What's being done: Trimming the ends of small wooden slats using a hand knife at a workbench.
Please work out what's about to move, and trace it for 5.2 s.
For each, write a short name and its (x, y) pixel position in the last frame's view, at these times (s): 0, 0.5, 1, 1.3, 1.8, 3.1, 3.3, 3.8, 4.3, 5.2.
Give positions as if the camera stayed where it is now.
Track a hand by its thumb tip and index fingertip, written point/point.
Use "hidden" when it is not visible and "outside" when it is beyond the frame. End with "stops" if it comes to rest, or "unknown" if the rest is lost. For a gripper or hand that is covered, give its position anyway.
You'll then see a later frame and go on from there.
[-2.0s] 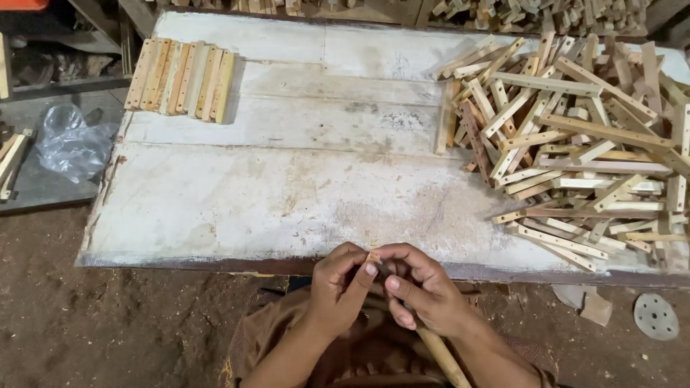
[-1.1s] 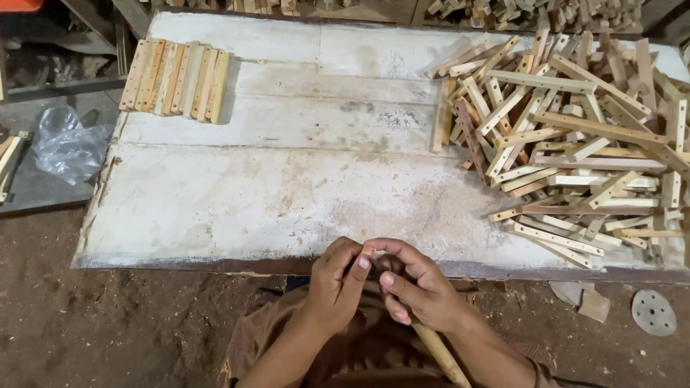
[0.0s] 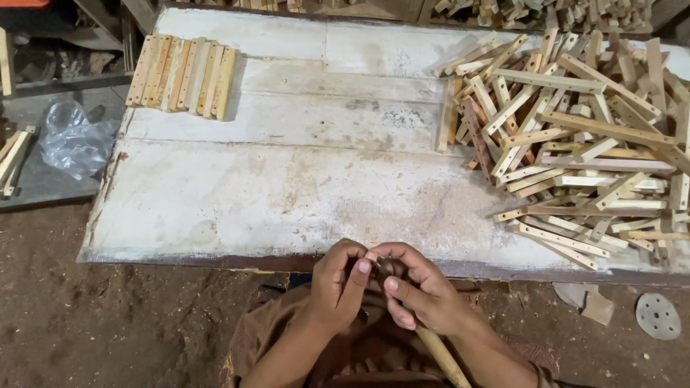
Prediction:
knife with long wooden handle: (428, 336) (434, 330) (433, 333) (435, 329) (431, 331) (445, 314) (440, 328) (366, 201) (292, 119) (363, 184)
orange-tinted drilled wooden slat: (365, 266) (376, 275) (367, 267) (367, 259) (369, 262) (342, 272) (329, 268) (298, 177) (234, 83) (229, 82)
left hand: (364, 261)/(367, 267) (382, 273)/(381, 276) (372, 262)/(370, 268) (361, 254)/(380, 251) (373, 259)/(374, 268) (343, 252)/(364, 242) (337, 253)/(335, 222) (296, 221)/(287, 205) (236, 123)/(229, 121) (296, 128)/(287, 122)
right hand: (388, 283)/(372, 258) (393, 271)/(379, 252) (390, 275)/(372, 255) (397, 272)/(379, 242) (389, 275)/(373, 250) (421, 266)/(409, 217) (396, 292)/(408, 226) (309, 139)/(319, 93) (247, 64)/(264, 35) (286, 118)/(311, 78)

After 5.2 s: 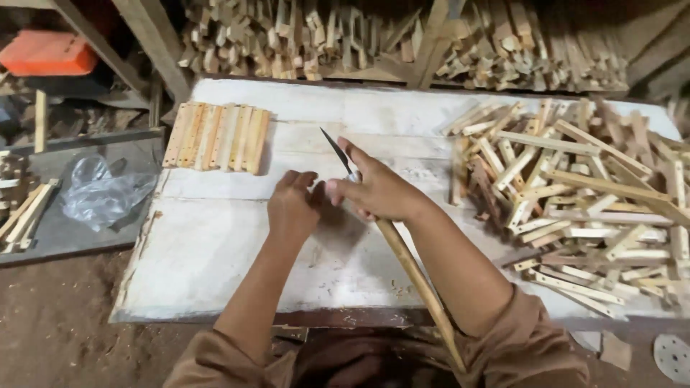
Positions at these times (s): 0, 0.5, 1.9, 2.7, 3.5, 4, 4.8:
knife with long wooden handle: (396, 242) (555, 362) (476, 372) outside outside outside outside
pale drilled wooden slat: hidden hidden (404, 341) (388, 333) (387, 338) (393, 343) (384, 353)
left hand: (322, 186)/(314, 180) (509, 284)/(503, 269) (404, 323)/(398, 301) (384, 318)/(382, 296) (387, 321)/(384, 302) (394, 325)/(395, 300) (382, 333)/(374, 330)
right hand: (327, 186)/(343, 147) (549, 281)/(517, 244) (442, 303)/(411, 279) (401, 334)/(386, 300) (414, 335)/(394, 297) (426, 335)/(405, 296) (405, 350)/(382, 318)

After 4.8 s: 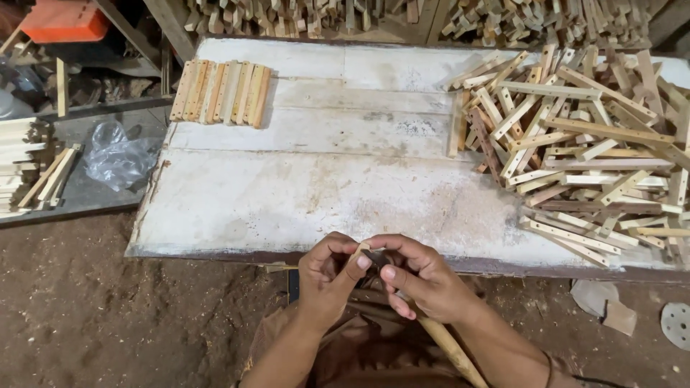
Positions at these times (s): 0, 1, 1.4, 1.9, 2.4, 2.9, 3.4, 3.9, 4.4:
knife with long wooden handle: (436, 329) (389, 283) (386, 264) (374, 281) (362, 285) (363, 287) (383, 270) (411, 262) (399, 277)
pale drilled wooden slat: (358, 259) (321, 227) (318, 214) (304, 218) (293, 223) (291, 224) (316, 201) (342, 184) (331, 209)
left hand: (364, 257)/(358, 256) (329, 222)/(327, 219) (325, 211)/(331, 207) (307, 212)/(309, 217) (295, 219)/(298, 223) (292, 219)/(294, 225) (321, 195)/(321, 202) (332, 177)/(356, 187) (332, 197)/(340, 217)
right hand: (385, 271)/(366, 246) (342, 231)/(327, 212) (343, 205)/(328, 188) (323, 228)/(307, 208) (310, 234)/(295, 214) (312, 233)/(294, 215) (338, 214)/(324, 192) (374, 200)/(362, 176) (356, 220)/(340, 199)

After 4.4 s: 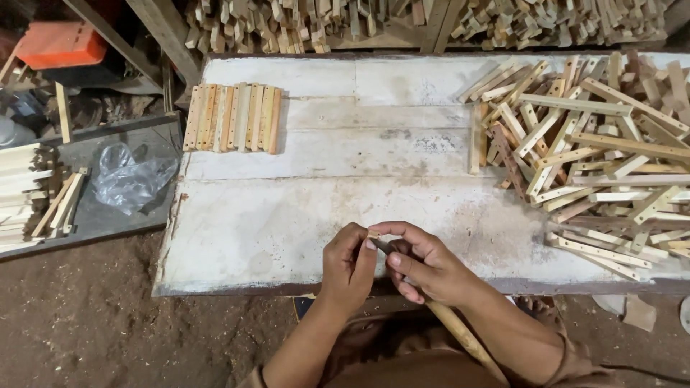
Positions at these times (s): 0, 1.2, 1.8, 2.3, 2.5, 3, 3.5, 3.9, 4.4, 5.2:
knife with long wooden handle: (444, 316) (475, 290) (476, 313) (481, 302) (484, 288) (490, 292) (482, 310) (487, 304) (477, 309) (479, 312)
pale drilled wooden slat: (368, 246) (410, 260) (404, 252) (380, 254) (400, 244) (413, 252) (409, 242) (413, 253) (404, 250) (404, 248)
left hand: (369, 235)/(376, 252) (412, 246)/(421, 259) (408, 239)/(410, 264) (325, 230)/(357, 250) (358, 236)/(401, 225) (417, 251)/(420, 261) (412, 246)/(410, 224) (412, 251)/(419, 236) (408, 245)/(406, 233) (407, 241)/(404, 244)
right hand: (394, 257)/(375, 234) (438, 229)/(421, 209) (431, 260)/(410, 237) (431, 244)/(413, 225) (439, 236)/(429, 215) (454, 233)/(436, 210) (429, 254)/(414, 229) (435, 242)/(419, 221) (428, 257)/(407, 234) (428, 257)/(407, 232)

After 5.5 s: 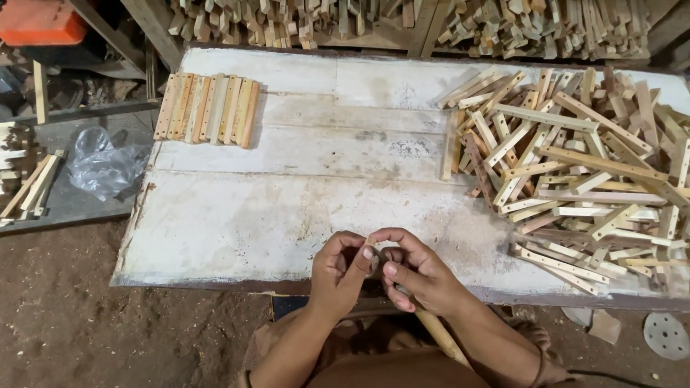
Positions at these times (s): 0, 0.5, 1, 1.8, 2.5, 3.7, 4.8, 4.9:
knife with long wooden handle: (429, 321) (432, 312) (425, 320) (441, 302) (425, 324) (430, 311) (400, 239) (384, 219)
pale drilled wooden slat: (365, 252) (366, 260) (357, 254) (363, 261) (359, 260) (357, 278) (324, 205) (309, 185)
left hand: (370, 250)/(368, 251) (368, 257)/(368, 254) (362, 248)/(368, 254) (369, 260)/(375, 242) (368, 257)/(358, 257) (368, 264)/(369, 260) (326, 250)/(314, 225) (303, 227)/(295, 214)
right hand: (385, 266)/(369, 244) (392, 256)/(375, 235) (382, 267)/(364, 237) (408, 242)/(395, 218) (381, 272)/(361, 246) (399, 256)/(382, 229) (339, 171)/(340, 135) (319, 144)/(322, 115)

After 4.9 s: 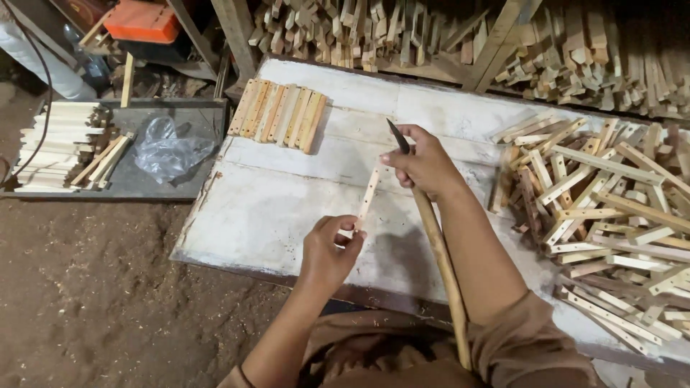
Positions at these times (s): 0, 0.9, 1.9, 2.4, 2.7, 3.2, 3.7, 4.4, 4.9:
knife with long wooden handle: (437, 239) (356, 189) (358, 187) (395, 209) (479, 279) (614, 373) (563, 350) (476, 343) (469, 353)
pale drilled wooden slat: (369, 196) (322, 124) (330, 117) stops
cream drilled wooden slat: (615, 318) (615, 318) (615, 318) (615, 318) (615, 318) (550, 290) (485, 262) (411, 277) (403, 273)
tan drilled wooden slat: (243, 107) (245, 101) (264, 104) (266, 101) (268, 110) stops
left hand: (359, 235)/(353, 221) (254, 114)/(237, 108) (262, 108)/(262, 104) (267, 108)/(258, 98) (422, 214)/(424, 202) (576, 304)/(576, 302) (456, 278)/(455, 269) (418, 279)/(423, 260) (407, 282)/(407, 259)
right hand: (387, 159)/(391, 134) (325, 118)/(338, 100) (333, 119)/(339, 114) (341, 128)/(351, 117) (443, 185)/(431, 171) (681, 282)/(626, 242) (579, 264)/(560, 243) (436, 281)/(423, 255) (422, 286)/(412, 260)

